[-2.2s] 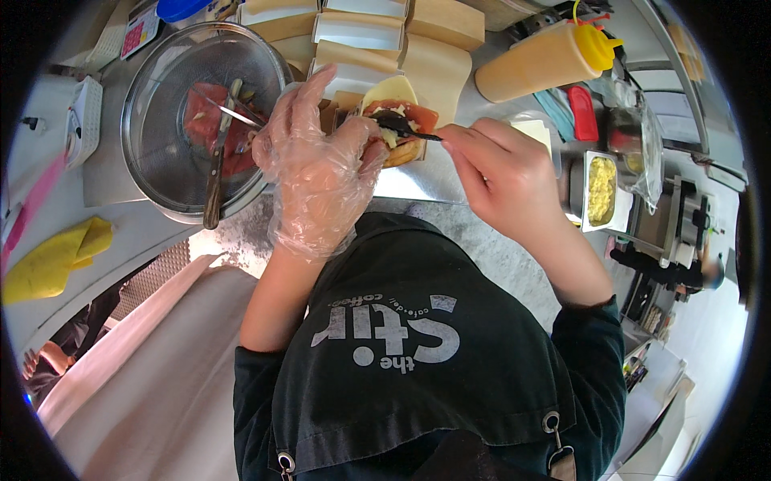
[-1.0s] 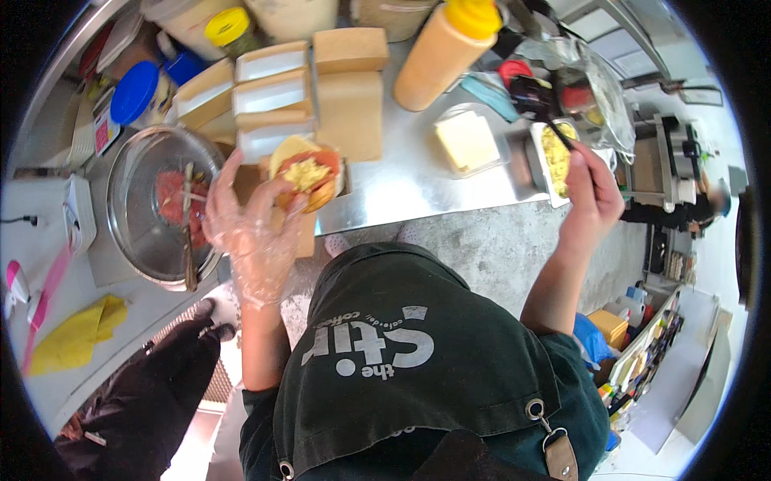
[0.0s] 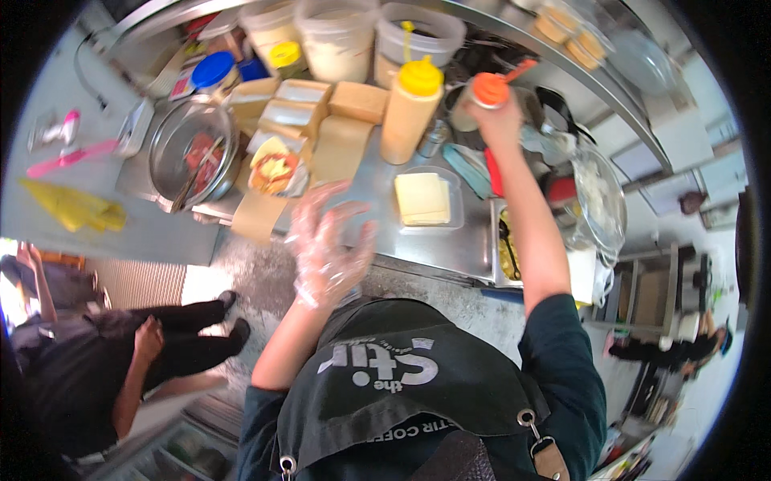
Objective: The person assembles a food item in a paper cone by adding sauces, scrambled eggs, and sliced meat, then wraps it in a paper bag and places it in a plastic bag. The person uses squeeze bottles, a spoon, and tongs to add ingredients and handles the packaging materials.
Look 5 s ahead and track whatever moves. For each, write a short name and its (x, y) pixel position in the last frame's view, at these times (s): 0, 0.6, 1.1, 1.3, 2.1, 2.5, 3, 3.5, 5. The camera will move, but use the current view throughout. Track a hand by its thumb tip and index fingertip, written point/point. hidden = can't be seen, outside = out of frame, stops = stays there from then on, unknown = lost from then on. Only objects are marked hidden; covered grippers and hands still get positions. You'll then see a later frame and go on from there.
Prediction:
white squeeze bottle with orange cap: (479, 102) (395, 159) (385, 69) (308, 94) (280, 122) (275, 118) (263, 127) (251, 133) (387, 209)
left hand: (366, 226)/(361, 206) (426, 193)/(401, 112) (246, 221)/(226, 188) (177, 244)/(162, 231) (126, 256)/(115, 244) (127, 254)/(118, 242) (125, 252)/(119, 242) (128, 250)/(121, 239) (308, 265)/(313, 196)
right hand: (464, 99)/(485, 84) (477, 176)/(432, 159) (481, 38)/(421, 22) (354, 7)/outside (290, 89)/(325, 70) (285, 82)/(320, 60) (271, 87)/(309, 63) (255, 95)/(294, 67) (443, 216)/(409, 184)

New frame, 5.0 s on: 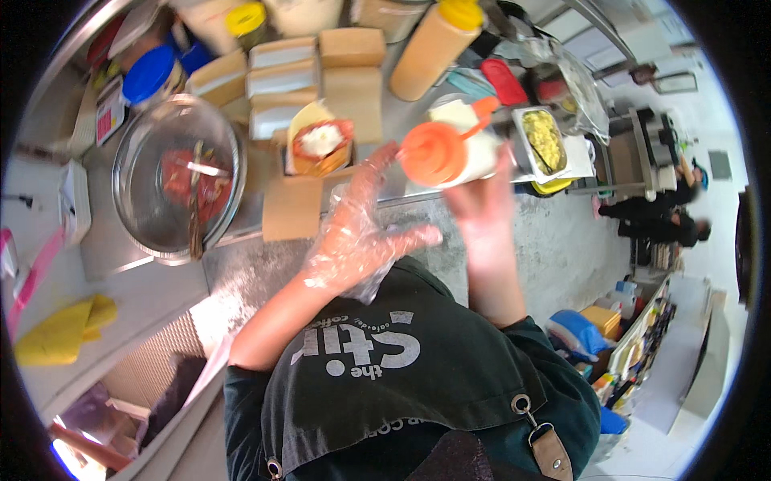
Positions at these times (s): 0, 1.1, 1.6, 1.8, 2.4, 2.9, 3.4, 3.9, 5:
white squeeze bottle with orange cap: (455, 147) (508, 90) stops
steel seasoning shaker: hidden (446, 66) (446, 66) (430, 61) (449, 116) (346, 115) (337, 128) (350, 127) (363, 117)
left hand: (433, 231)/(395, 156) (525, 110)/(495, 65) (447, 161)/(421, 116) (418, 181)/(384, 142) (286, 264)/(247, 229) (258, 287)/(222, 254) (248, 291)/(213, 258) (242, 293)/(206, 260) (282, 273)/(257, 240)
right hand: (510, 139)/(463, 117) (558, 165)/(551, 146) (439, 85)/(457, 51) (415, 75)/(436, 52) (450, 100)/(441, 75) (348, 130)/(351, 90) (344, 131)/(349, 89) (345, 133)/(355, 92) (369, 115)/(371, 86)

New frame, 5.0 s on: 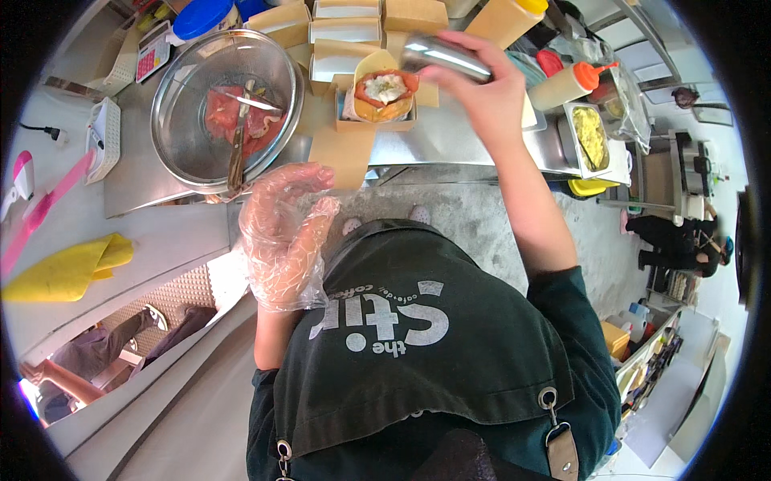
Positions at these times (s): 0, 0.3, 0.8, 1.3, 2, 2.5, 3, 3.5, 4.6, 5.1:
sandwich in paper wrapper: (383, 90) (383, 90) (383, 90) (383, 90) (465, 137) (560, 260) (566, 261) (516, 131) hidden outside
steel seasoning shaker: (446, 60) (501, 103) (518, 43) hidden hidden (498, 40) stops
small cardboard tray: (367, 120) (367, 120) (367, 120) (367, 120) (405, 144) (516, 245) (529, 271) (514, 185) hidden outside
brown wrapping paper sheet: (341, 156) (341, 156) (341, 156) (341, 156) (399, 104) (527, 203) (617, 140) (670, 60) outside outside
left hand: (331, 209)/(310, 169) (356, 198)/(339, 159) (362, 199)/(346, 167) (349, 198)/(333, 164) (421, 192)/(391, 119) (503, 268)/(509, 221) (523, 279)/(516, 224) (481, 186)/(463, 128) outside outside
right hand: (439, 70)/(442, 45) (528, 96)/(489, 82) (499, 51)/(522, 34) (481, 91)/(488, 66) (458, 175)/(477, 127) (573, 157)/(507, 180) (672, 48)/(645, 25) unknown

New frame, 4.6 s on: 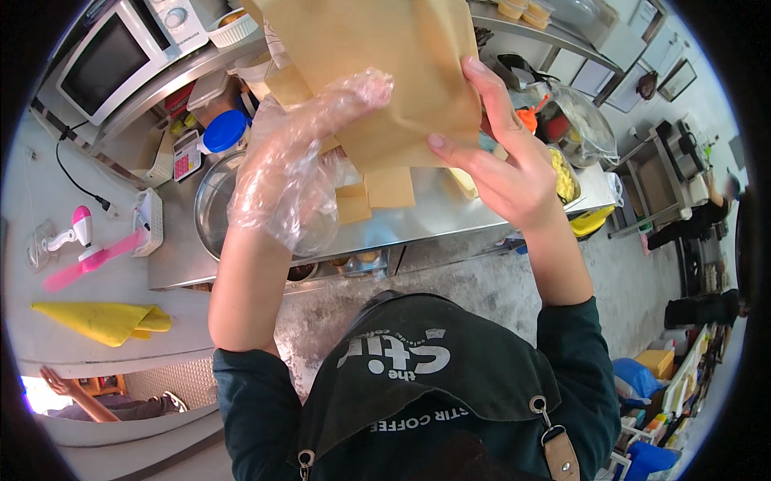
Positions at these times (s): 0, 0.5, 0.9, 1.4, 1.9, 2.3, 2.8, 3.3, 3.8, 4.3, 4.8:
sandwich in paper wrapper: hidden (302, 97) (334, 130) hidden hidden hidden (288, 144) (287, 137) (296, 137) (323, 138) (322, 139)
small cardboard tray: hidden (301, 119) (331, 146) (332, 141) (333, 153) (334, 162) (334, 174) (336, 164) (344, 162) (362, 162) (361, 161)
brown wrapping paper sheet: (385, 78) (363, 74) (383, 94) (391, 103) (404, 105) (313, 143) (307, 220) (311, 218) (321, 215) (341, 211) (340, 212)
left hand: (358, 97)/(353, 70) (374, 105)/(328, 79) (389, 138)/(348, 105) (400, 140)/(368, 105) (410, 157)/(376, 120) (349, 192)/(305, 163) (368, 241)/(319, 231) (364, 231)/(330, 221) (369, 231)/(330, 219) (389, 232)/(342, 221) (382, 237)/(340, 226)
right hand: (452, 149)/(441, 141) (432, 166)/(422, 154) (421, 151)/(408, 150) (432, 153)/(430, 151) (473, 164)/(460, 160) (538, 99)/(533, 99) (485, 86)/(480, 90) (504, 94)/(503, 95) (501, 104)/(500, 107) (499, 99)/(498, 101) (498, 104)/(497, 107)

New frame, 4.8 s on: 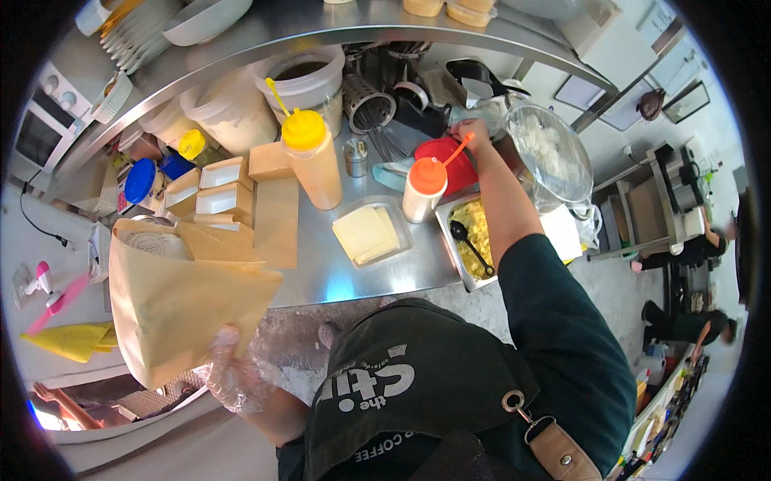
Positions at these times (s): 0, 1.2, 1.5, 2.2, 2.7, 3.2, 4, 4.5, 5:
sandwich in paper wrapper: (157, 245) (196, 176) hidden hidden hidden hidden (300, 257) stops
small cardboard tray: (214, 243) (209, 203) (162, 216) (233, 255) (265, 270) (288, 272) (305, 262) stops
brown wrapping paper sheet: (187, 307) (228, 124) (185, 143) (265, 284) (285, 233) (294, 240) (301, 231) stops
left hand: (214, 338)/(188, 318) (261, 188)/(222, 155) (204, 187)/(182, 159) (287, 330)/(262, 247) (303, 261)/(276, 236) (315, 261)/(289, 247) (337, 261)/(272, 247) (212, 328)/(165, 329) (105, 445)/(97, 454)
right hand: (451, 120)/(451, 123) (283, 164)/(294, 187) (278, 188)/(279, 193) (351, 210)/(348, 187) (339, 249)/(317, 195) (334, 234)/(311, 207) (375, 238)/(353, 212) (72, 146)/(59, 135) unknown

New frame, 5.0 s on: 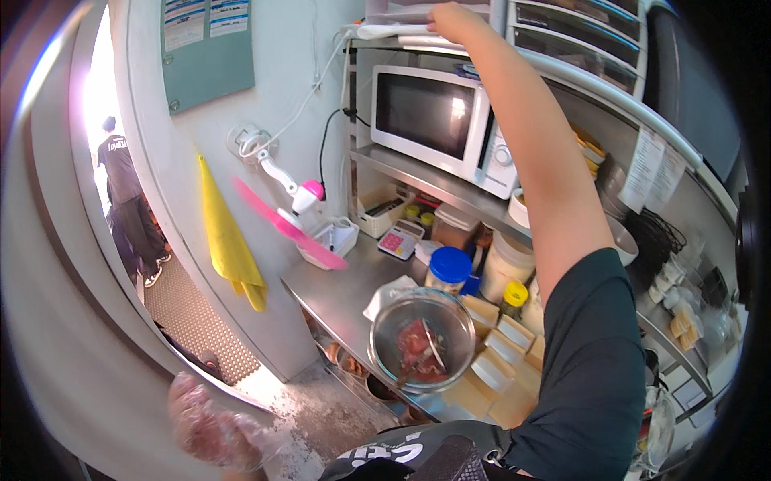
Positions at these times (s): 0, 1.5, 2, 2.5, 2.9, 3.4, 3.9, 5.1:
clear plastic bag: hidden hidden hidden (625, 335) outside outside outside outside
left hand: (230, 410)/(197, 400) (455, 30)/(434, 29) (458, 28)/(438, 15) (446, 190)/(549, 190) outside outside outside outside/(454, 467)

